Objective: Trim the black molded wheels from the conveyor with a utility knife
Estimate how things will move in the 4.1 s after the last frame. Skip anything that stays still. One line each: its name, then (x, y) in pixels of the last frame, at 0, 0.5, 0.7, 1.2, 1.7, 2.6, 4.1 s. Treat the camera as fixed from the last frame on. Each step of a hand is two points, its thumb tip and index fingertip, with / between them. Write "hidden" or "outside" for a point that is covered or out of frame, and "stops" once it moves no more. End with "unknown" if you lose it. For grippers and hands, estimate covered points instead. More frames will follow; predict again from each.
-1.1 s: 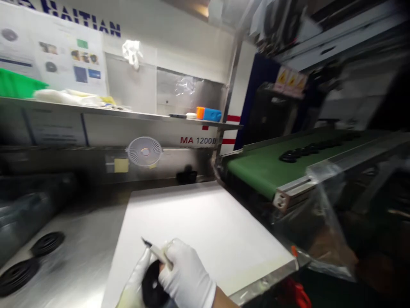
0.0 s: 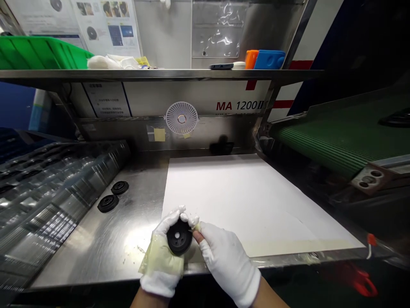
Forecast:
utility knife: (200, 233) (194, 243) (200, 234) (192, 247) (194, 243) (197, 242) (186, 252)
black molded wheel: (179, 236) (178, 227) (178, 234) (177, 228) (177, 233) stops
left hand: (181, 215)/(183, 208) (177, 214)/(177, 202) (177, 214)/(180, 203) (182, 217)/(176, 202) (182, 217)/(177, 204) (174, 218)/(179, 205) (168, 214)/(169, 204)
right hand: (197, 230)/(196, 239) (193, 240)/(189, 248) (198, 234)/(195, 239) (190, 244)/(189, 252) (193, 245)/(191, 251) (196, 243)/(193, 248) (188, 252)/(186, 263)

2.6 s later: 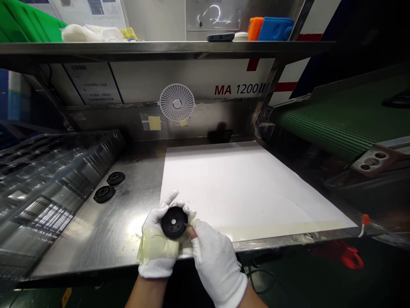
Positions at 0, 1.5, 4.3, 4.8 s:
utility knife: (195, 228) (184, 239) (218, 229) (236, 248)
black molded wheel: (174, 222) (172, 221) (186, 232) (177, 235)
left hand: (170, 206)/(175, 193) (165, 203)/(165, 193) (176, 210)/(183, 201) (173, 210)/(177, 205)
right hand: (194, 230)/(191, 234) (185, 239)/(184, 249) (205, 216)/(201, 203) (194, 233)/(197, 229)

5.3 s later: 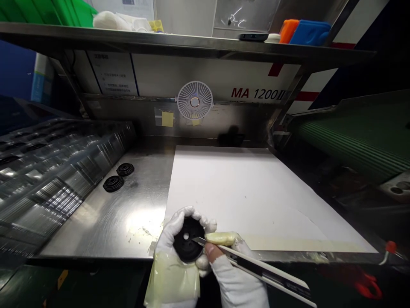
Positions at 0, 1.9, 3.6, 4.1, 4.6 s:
utility knife: hidden (252, 249) outside outside (254, 176)
black molded wheel: (188, 239) (193, 241) hidden hidden (104, 190)
left hand: (183, 213)/(189, 210) (198, 226)/(189, 224) unknown

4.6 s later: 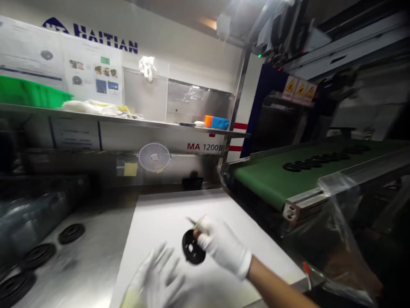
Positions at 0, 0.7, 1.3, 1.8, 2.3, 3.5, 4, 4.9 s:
utility knife: (200, 228) (163, 303) (157, 305) (158, 306) outside outside outside outside
black molded wheel: (193, 246) outside outside (129, 307) (129, 303) outside outside outside
left hand: (159, 252)/(164, 243) (124, 274)/(131, 266) (134, 278)/(137, 266) (131, 276)/(139, 259) (128, 277)/(135, 258) (128, 281)/(138, 267) (127, 284)/(140, 266) (124, 283)/(132, 280)
right hand: (202, 227)/(199, 232) (159, 303)/outside (155, 305)/outside (156, 307)/outside outside outside outside outside

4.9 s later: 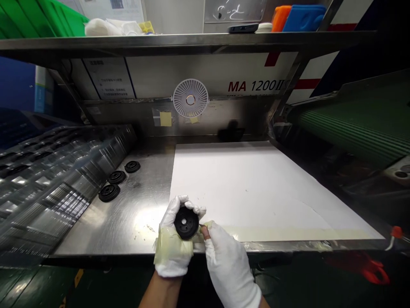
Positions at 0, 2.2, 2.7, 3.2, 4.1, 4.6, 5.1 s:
utility knife: (208, 228) (257, 231) (255, 245) (253, 256) (253, 252) (251, 242) (263, 240)
black molded wheel: (186, 222) (193, 223) (192, 232) (190, 234) (192, 233) (196, 228) (196, 230)
left hand: (179, 201)/(185, 200) (185, 205)/(190, 198) (191, 211)/(193, 206) (189, 205)/(193, 212) (197, 211)/(196, 212) (185, 203)/(197, 203) (202, 224)/(194, 215)
right hand: (209, 231)/(205, 239) (229, 217)/(220, 206) unknown

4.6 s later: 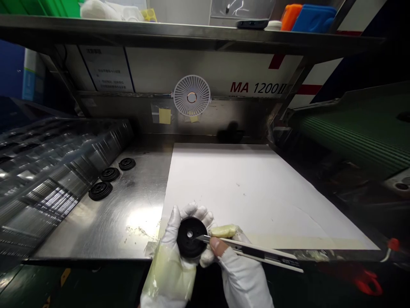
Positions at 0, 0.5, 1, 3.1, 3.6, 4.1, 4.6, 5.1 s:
utility knife: (250, 252) (263, 251) (247, 251) outside (397, 126) (275, 169) (212, 210) (202, 219)
black molded wheel: (191, 237) (191, 239) (191, 242) hidden hidden (92, 185) stops
black molded wheel: outside outside outside outside (323, 155) (248, 187) (194, 228) (180, 220)
left hand: (180, 207)/(193, 207) (198, 231)/(190, 220) (194, 230)/(189, 222) unknown
right hand: (211, 232)/(213, 233) (226, 231)/(223, 232) (217, 237)/(214, 241) outside unknown

